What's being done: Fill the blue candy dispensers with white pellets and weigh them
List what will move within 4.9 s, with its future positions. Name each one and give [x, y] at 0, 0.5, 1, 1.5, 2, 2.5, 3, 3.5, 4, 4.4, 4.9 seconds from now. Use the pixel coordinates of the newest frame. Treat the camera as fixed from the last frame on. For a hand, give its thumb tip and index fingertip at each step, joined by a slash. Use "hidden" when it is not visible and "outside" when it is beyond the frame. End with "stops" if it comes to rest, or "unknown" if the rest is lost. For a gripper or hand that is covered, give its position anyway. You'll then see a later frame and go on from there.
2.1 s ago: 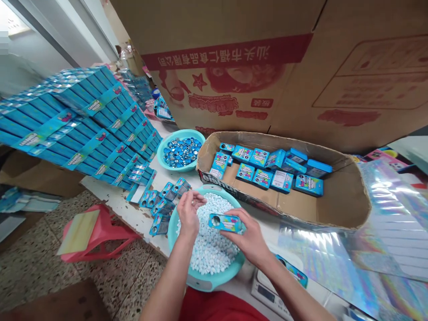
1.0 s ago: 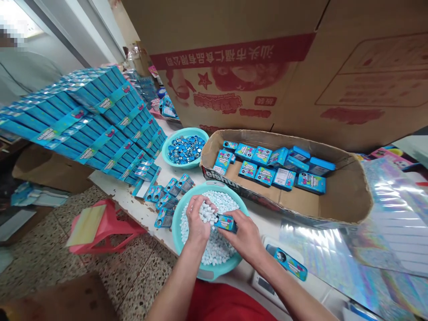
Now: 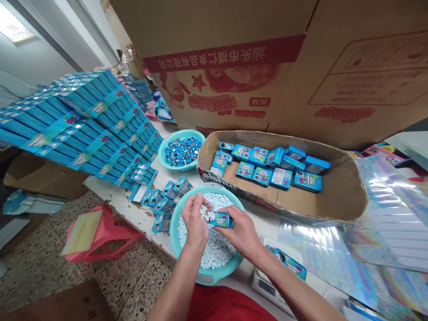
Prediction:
blue candy dispenser: [219, 219] [220, 220] [222, 220] [341, 256] [331, 277] [310, 269] [291, 263] stops
blue candy dispenser: [288, 262] [288, 262] [288, 262] [288, 262] [288, 257] [277, 262] [251, 241] [225, 234] [225, 229] [227, 228] [212, 217]
left hand: [201, 191]/[203, 199] [204, 192]/[206, 200] [199, 193]/[201, 198] [239, 222]/[238, 216] [281, 261]/[286, 250] [266, 257]/[264, 241] [212, 207]/[210, 216] [200, 200]/[204, 214] [195, 196]/[201, 209] [217, 215]/[220, 214] [211, 222]/[216, 205]
right hand: [217, 224]/[217, 211] [218, 225]/[218, 212] [221, 227]/[223, 215] [338, 260]/[344, 247] [327, 276]/[334, 266] [276, 274]/[279, 248] [248, 244]/[252, 233] [224, 240]/[226, 227] [225, 236]/[225, 224] [226, 234]/[228, 223] [220, 224]/[223, 206]

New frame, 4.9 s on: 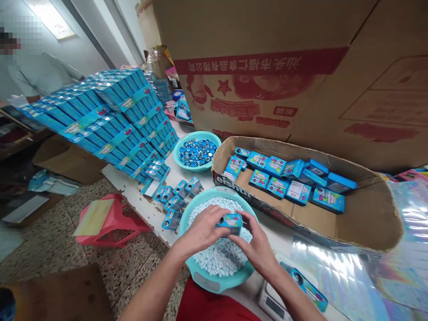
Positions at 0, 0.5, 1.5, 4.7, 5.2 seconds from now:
blue candy dispenser: [229, 223] [206, 204] [177, 181] hidden hidden
blue candy dispenser: [259, 179] [259, 179] [259, 179] [346, 206] [322, 244]
right hand: [234, 232]/[239, 213] [297, 290]/[311, 268] [308, 290]/[311, 280] [373, 205]/[371, 203] [340, 230]/[328, 229]

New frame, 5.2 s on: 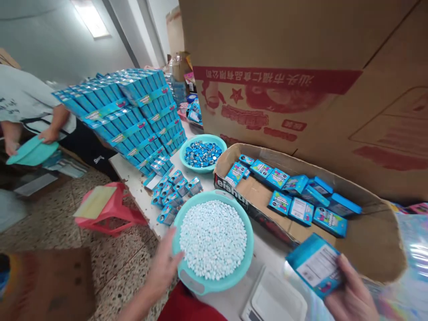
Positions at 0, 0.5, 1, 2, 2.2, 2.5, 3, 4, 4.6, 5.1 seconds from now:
blue candy dispenser: [316, 265] [261, 259] [240, 242] [227, 235] [226, 232] [226, 233] [225, 230] [249, 241] [225, 239] [224, 235]
right hand: [333, 251]/[322, 248] [265, 249]/[264, 244] [233, 243]/[238, 235] [220, 236]/[224, 227] [219, 236]/[222, 226] [219, 235]/[223, 225] [218, 233]/[221, 223] [245, 242]/[250, 233] [221, 241]/[225, 230] [219, 240]/[222, 229]

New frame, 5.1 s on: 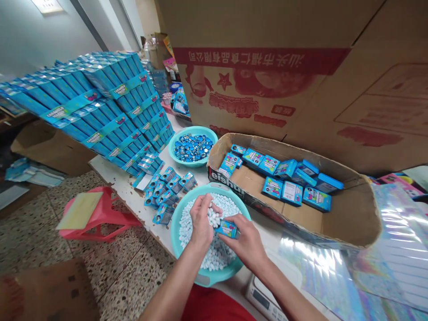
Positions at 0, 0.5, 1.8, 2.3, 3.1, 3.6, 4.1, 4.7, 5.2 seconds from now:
blue candy dispenser: [226, 228] [222, 229] [221, 229] [278, 267] [290, 283] stops
blue candy dispenser: [229, 163] [229, 163] [229, 163] [229, 163] [238, 157] [258, 241] [256, 235] [219, 235] [236, 226]
left hand: [208, 194]/[210, 204] [209, 194]/[209, 205] [218, 196]/[214, 202] [218, 201]/[218, 193] [240, 158]/[238, 155] [221, 216]/[216, 209] [216, 213]/[211, 216] [206, 204]/[206, 212] unknown
right hand: [221, 233]/[223, 222] [218, 235]/[220, 221] [222, 235]/[224, 222] [278, 269]/[279, 258] [327, 259]/[330, 250] [265, 252]/[266, 233] [271, 240]/[267, 231] [231, 231]/[227, 220] [229, 237]/[235, 216]

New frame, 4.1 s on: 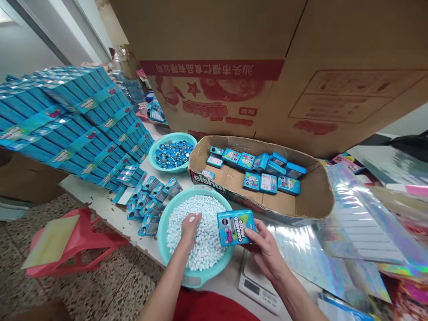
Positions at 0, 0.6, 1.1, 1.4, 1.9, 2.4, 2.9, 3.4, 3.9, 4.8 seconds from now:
blue candy dispenser: [236, 227] [204, 235] [220, 223] [212, 229] [208, 227] [206, 227] [207, 223] [207, 225] [218, 222] [205, 226]
left hand: [202, 214]/[197, 218] [190, 207]/[190, 215] unknown
right hand: [246, 228]/[245, 222] [213, 228]/[210, 219] [213, 234]/[217, 214] [212, 235]/[211, 221] [204, 235]/[205, 222] [204, 232]/[205, 219] [206, 230]/[206, 219] [205, 228]/[204, 216] [218, 228]/[221, 216] [202, 235]/[205, 223]

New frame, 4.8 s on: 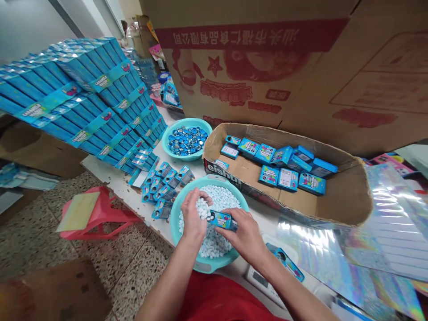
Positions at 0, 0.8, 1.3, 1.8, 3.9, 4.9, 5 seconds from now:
blue candy dispenser: [286, 262] [286, 262] [286, 262] [286, 262] [149, 208] [149, 213] [149, 213]
blue candy dispenser: [221, 219] [220, 216] [219, 216] [221, 216] [289, 267] [249, 227] [234, 223]
left hand: [198, 189]/[201, 196] [200, 187]/[202, 193] [203, 190]/[201, 189] [206, 190]/[204, 192] [155, 213]/[146, 206] [201, 198]/[204, 203] [201, 195]/[205, 203]
right hand: [217, 228]/[220, 216] [216, 222]/[218, 212] [215, 222]/[217, 210] [217, 222]/[220, 209] [319, 292]/[314, 271] [247, 232]/[253, 226] [232, 228]/[237, 222]

